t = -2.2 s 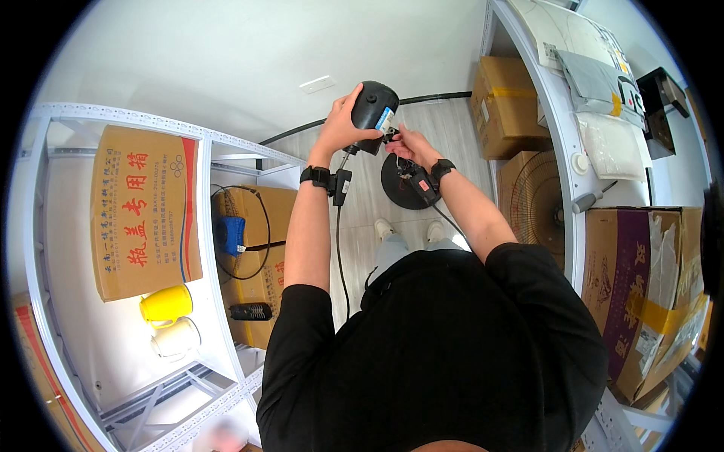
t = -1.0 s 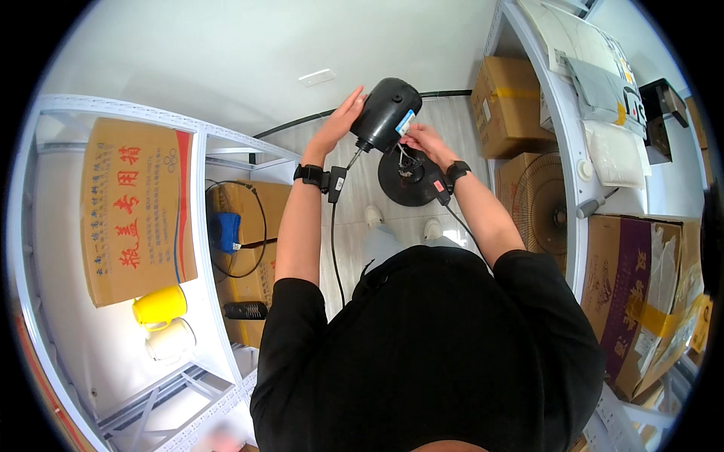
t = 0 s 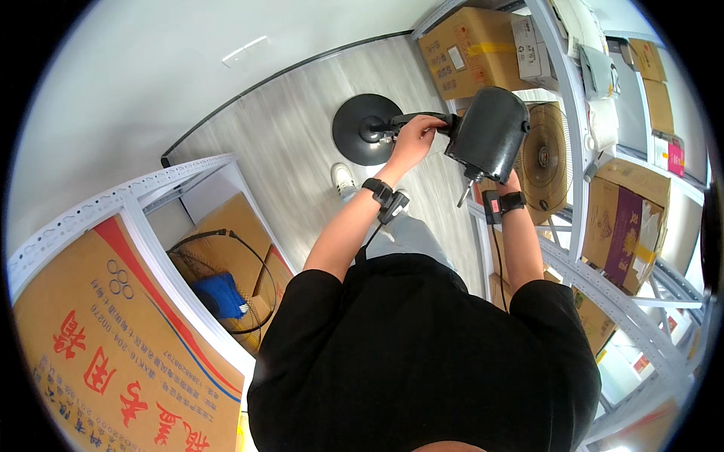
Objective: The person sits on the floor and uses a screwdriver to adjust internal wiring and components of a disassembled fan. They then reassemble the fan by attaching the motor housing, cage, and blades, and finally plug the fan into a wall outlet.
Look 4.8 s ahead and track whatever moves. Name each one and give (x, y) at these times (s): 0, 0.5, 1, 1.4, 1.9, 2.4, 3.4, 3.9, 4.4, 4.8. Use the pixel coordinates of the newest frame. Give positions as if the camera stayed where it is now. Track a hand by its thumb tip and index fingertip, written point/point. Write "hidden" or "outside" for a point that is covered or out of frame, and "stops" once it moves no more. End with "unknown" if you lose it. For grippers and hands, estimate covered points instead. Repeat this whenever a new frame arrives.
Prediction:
black fan motor head: (489, 134) (495, 136) (485, 129) (465, 120) (446, 112) (438, 108) (436, 107) (436, 105) (437, 104) (466, 120)
left hand: (432, 130)/(441, 122) (436, 132)/(445, 123) (433, 130)/(440, 122) (422, 129)/(431, 118) (422, 122)/(423, 117) (416, 122)/(417, 117) (412, 122)/(416, 116) (413, 121)/(417, 116) (415, 120)/(415, 114) (435, 126)/(433, 120)
right hand: (491, 152)/(483, 147) (494, 147)/(485, 143) (486, 137)/(478, 133) (464, 126)/(456, 118) (454, 122)/(447, 111) (451, 121)/(445, 117) (447, 119)/(441, 121) (445, 123)/(437, 118) (449, 115)/(441, 109) (466, 123)/(457, 118)

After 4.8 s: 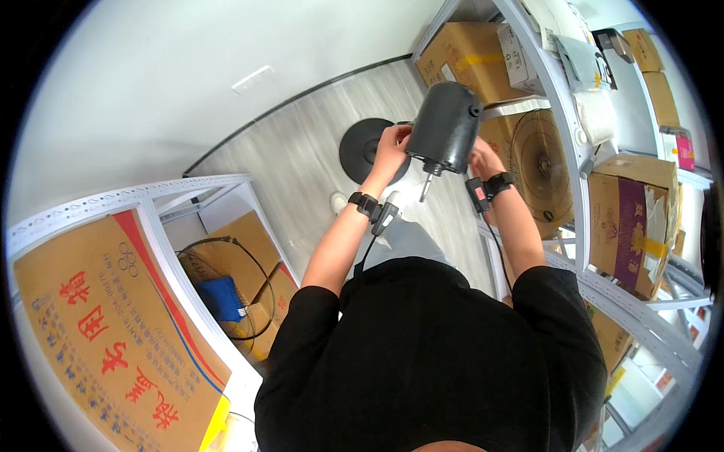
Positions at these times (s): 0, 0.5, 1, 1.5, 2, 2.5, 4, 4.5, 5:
black fan motor head: (445, 127) (467, 135) (471, 135) (452, 126) (393, 110) (372, 109) (366, 111) stops
left hand: (411, 134)/(411, 129) (422, 145)/(420, 131) (425, 147)/(424, 133) (410, 144)/(414, 128) (381, 134)/(378, 123) (392, 153)/(386, 139) (387, 140)/(382, 128) stops

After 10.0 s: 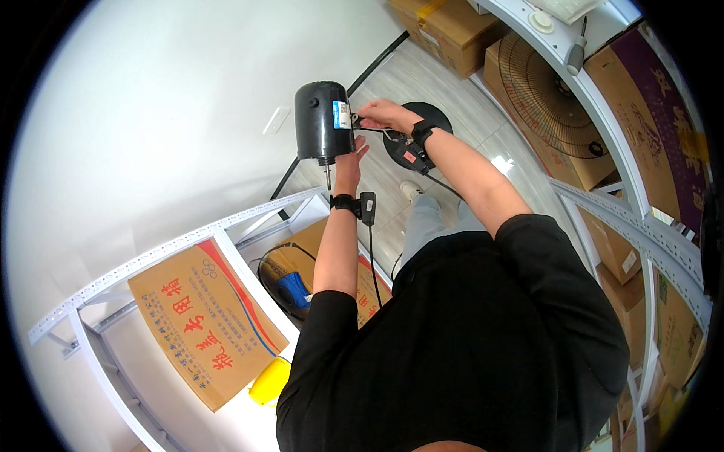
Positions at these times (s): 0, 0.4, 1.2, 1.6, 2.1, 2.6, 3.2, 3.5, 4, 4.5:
left hand: (353, 138)/(351, 131) (357, 138)/(351, 130) (364, 137)/(356, 125) (365, 131)/(357, 125) (367, 134)/(355, 127) stops

